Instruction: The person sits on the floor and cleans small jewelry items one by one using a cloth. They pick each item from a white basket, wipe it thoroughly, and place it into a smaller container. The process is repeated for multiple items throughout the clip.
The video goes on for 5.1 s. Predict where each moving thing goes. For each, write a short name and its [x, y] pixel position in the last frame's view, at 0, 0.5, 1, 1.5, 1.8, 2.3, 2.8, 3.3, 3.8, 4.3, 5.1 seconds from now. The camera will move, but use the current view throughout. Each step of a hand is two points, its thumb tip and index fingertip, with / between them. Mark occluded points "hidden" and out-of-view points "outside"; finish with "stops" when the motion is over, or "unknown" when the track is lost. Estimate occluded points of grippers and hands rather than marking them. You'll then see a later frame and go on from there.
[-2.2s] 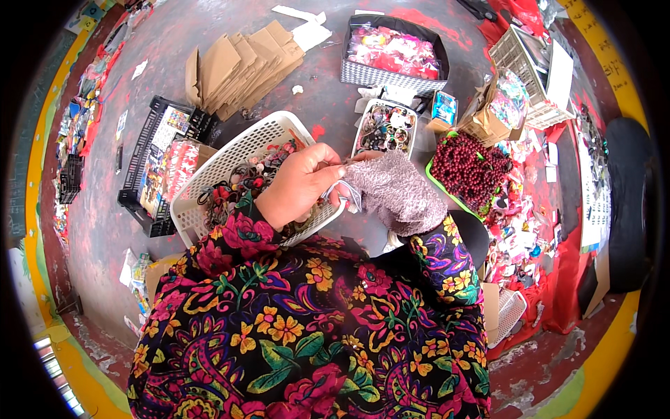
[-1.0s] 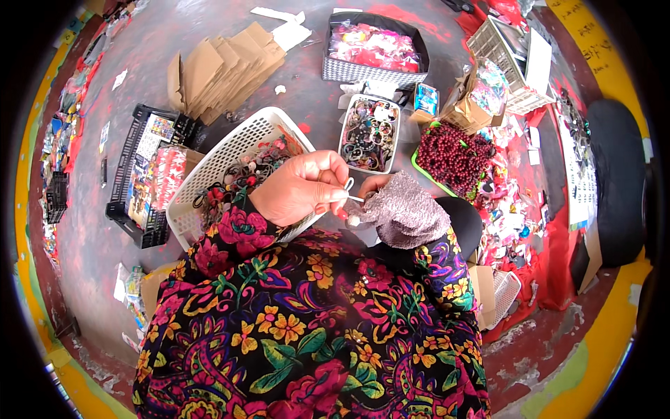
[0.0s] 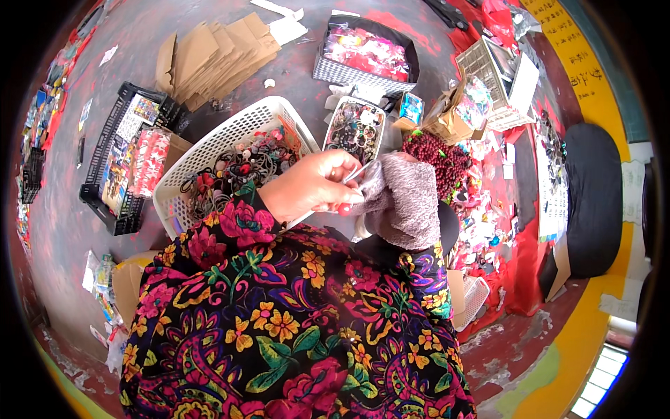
mauve cleaning cloth: [400, 198] [388, 209] [406, 202] [407, 156] [405, 171] [398, 188] [398, 189] [392, 171] [373, 208] [366, 195] [374, 200]
pale hair tie with pink and white beads: [351, 186] [344, 170] [378, 174] hidden hidden hidden hidden hidden hidden hidden hidden
dark hair tie with red bead: hidden hidden hidden hidden [242, 169] [247, 169] [240, 144] [306, 158] [334, 174] [339, 180] [352, 189]
left hand: [355, 194]/[361, 176] [345, 162]/[351, 156] [308, 135]/[320, 133] [225, 124]/[238, 124] [231, 143]/[237, 142] [243, 175]/[241, 168] [232, 154]/[231, 150] [292, 163]/[300, 166] [327, 186]/[321, 185] [325, 188]/[333, 186] [343, 198]/[337, 211]
right hand: [390, 185]/[379, 170] [369, 192]/[363, 169] [386, 195]/[394, 167] [389, 155]/[393, 138] [397, 153]/[400, 138] [380, 184]/[369, 171] [377, 181]/[363, 168] [369, 159]/[374, 139] [336, 194]/[330, 182] [365, 157]/[343, 151] [348, 184]/[345, 165]

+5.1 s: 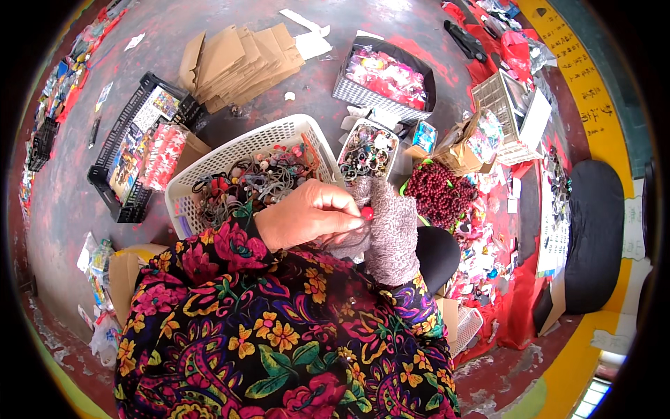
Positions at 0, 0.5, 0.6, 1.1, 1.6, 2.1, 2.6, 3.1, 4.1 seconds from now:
mauve cleaning cloth: [385, 226] [388, 234] [389, 233] [389, 216] [395, 214] [400, 222] [429, 217] [415, 170] [414, 219]
dark hair tie with red bead: [365, 215] [354, 211] [357, 213] [349, 194] hidden hidden hidden hidden hidden
left hand: [357, 222]/[350, 233] [350, 218]/[351, 223] [353, 223]/[351, 228] [348, 188]/[349, 195] [342, 188]/[352, 185] [339, 191]/[348, 195] [281, 155]/[294, 153] [269, 153]/[283, 151] [251, 173]/[257, 165]
right hand: [362, 209]/[361, 191] [365, 212]/[358, 196] [359, 215]/[356, 201] [382, 179]/[363, 176] [392, 192]/[386, 177] [394, 196]/[391, 187] [444, 192]/[430, 190] [405, 151]/[403, 158] [440, 187]/[410, 192]

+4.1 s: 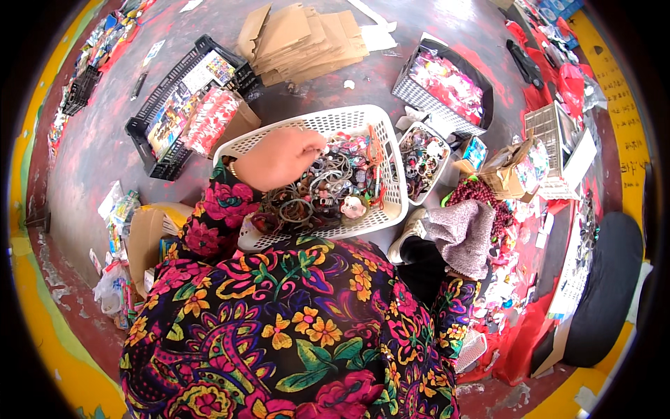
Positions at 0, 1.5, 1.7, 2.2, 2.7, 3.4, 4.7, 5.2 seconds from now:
mauve cleaning cloth: [462, 235] [441, 227] [434, 230] [449, 231] [438, 239] [433, 240] stops
hair tie with yellow bead and orange flower: hidden [395, 170] [412, 178] [434, 191] [415, 219] [406, 217] [414, 206] [412, 211]
gray hair tie with lilac flower: hidden [354, 144] [374, 162] [360, 153] [390, 195] [384, 203] [380, 184] [380, 185]
left hand: [314, 154]/[320, 147] [376, 155]/[377, 146] [391, 178]/[398, 164] [377, 171]/[394, 151] [404, 223]/[407, 211] [395, 222]/[404, 221] [393, 201]/[401, 202] [395, 202]/[401, 205]
right hand: [491, 209]/[463, 208] [427, 206]/[421, 189] [414, 209]/[415, 189] [445, 203]/[436, 185] [412, 231]/[414, 216] [406, 223]/[407, 211] [416, 207]/[413, 202] [415, 223]/[427, 197]

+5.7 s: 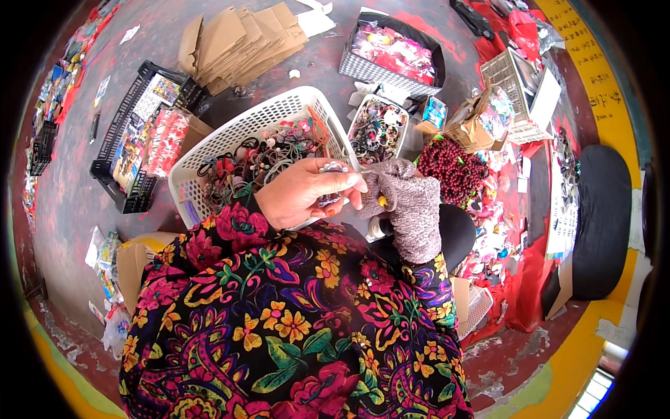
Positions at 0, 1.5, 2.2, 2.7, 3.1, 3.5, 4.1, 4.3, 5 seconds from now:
mauve cleaning cloth: [404, 205] [406, 213] [414, 197] [413, 213] [419, 203] [405, 219] stops
hair tie with yellow bead and orange flower: [380, 199] [365, 211] [364, 194] [364, 203] [361, 183] [355, 196] [359, 197] [354, 185] [356, 208]
gray hair tie with lilac flower: [333, 170] [341, 180] [336, 170] [337, 173] [336, 167] [342, 180] [346, 175] [332, 162] [339, 179]
left hand: [352, 176]/[359, 192] [359, 196]/[368, 201] [352, 180]/[356, 189] [352, 192]/[359, 189] [352, 188]/[358, 182] [350, 197]/[357, 187] [354, 190]/[359, 187] [344, 173]/[350, 171] [358, 193]/[357, 199]
right hand: [379, 197]/[369, 179] [384, 191]/[383, 187] [391, 197]/[382, 188] [385, 192]/[375, 186] [398, 184]/[388, 171] [366, 214]/[364, 208] [377, 209]/[369, 204] [382, 213]/[379, 192] [372, 218]/[364, 209]

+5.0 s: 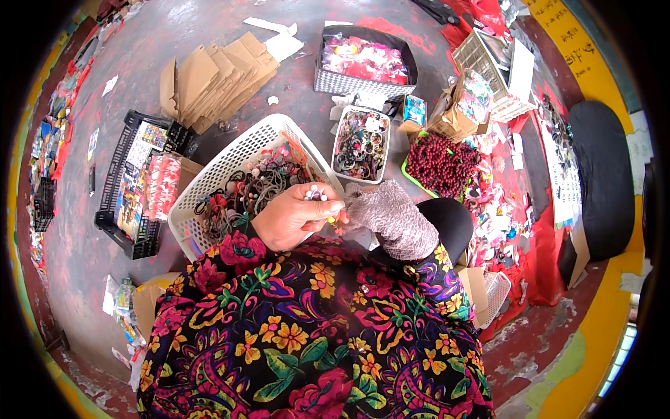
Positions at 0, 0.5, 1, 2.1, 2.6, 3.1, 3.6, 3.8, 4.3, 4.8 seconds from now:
mauve cleaning cloth: [392, 218] [399, 213] [396, 206] [395, 222] [405, 206] [393, 222] [397, 222] [404, 216] [403, 237] [412, 167]
hair tie with yellow bead and orange flower: [337, 219] [336, 214] [333, 197] [349, 222] [345, 193] [344, 222] [351, 214] [336, 182] [358, 167] [373, 157]
gray hair tie with lilac flower: [315, 195] [309, 192] [293, 181] [316, 185] [312, 187] [317, 204] [303, 185] [296, 175] [331, 214] [311, 176]
left hand: [335, 204]/[336, 210] [327, 199]/[333, 204] [307, 184]/[316, 189] [333, 190]/[328, 205] [330, 191]/[337, 204] [341, 215]/[340, 222] [321, 187]/[326, 194] [315, 170]/[317, 184] [349, 226]/[343, 238] [321, 184]/[335, 174]
right hand: [355, 226]/[347, 219] [366, 217]/[360, 211] [386, 171]/[350, 172] [363, 234]/[350, 224] [382, 201]/[375, 184] [353, 229]/[348, 222] [361, 229]/[358, 213] [381, 214]/[373, 204] [366, 231]/[367, 222] [393, 175]/[385, 168]

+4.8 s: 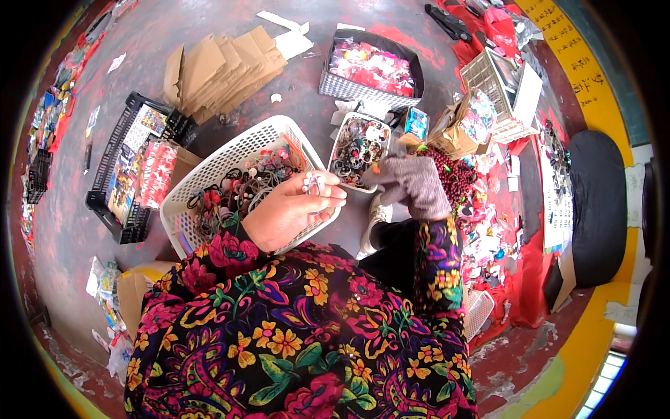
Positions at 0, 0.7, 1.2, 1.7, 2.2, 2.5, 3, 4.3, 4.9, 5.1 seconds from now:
mauve cleaning cloth: [411, 184] [406, 203] [376, 233] [379, 228] [381, 235] [383, 229] [382, 231] [385, 243] [387, 237] [376, 238]
gray hair tie with lilac flower: [313, 184] [330, 200] [334, 226] [356, 202] [349, 220] [353, 211] [358, 220] [345, 227] [362, 197] [336, 192]
left hand: [323, 193]/[337, 185] [330, 202]/[349, 200] [337, 217]/[351, 224] [340, 212]/[349, 225] [344, 228]/[349, 241] [339, 220]/[348, 229] [343, 227]/[345, 236] [333, 220]/[333, 233] [338, 209]/[356, 198] [339, 208]/[355, 201]
right hand: [392, 190]/[385, 182] [380, 193]/[385, 164] [349, 224]/[341, 209] [354, 207]/[353, 193] [357, 214]/[354, 202] [359, 215]/[356, 200] [360, 217]/[356, 207] [354, 241]/[349, 237] [351, 225]/[349, 221] [335, 232]/[333, 227]

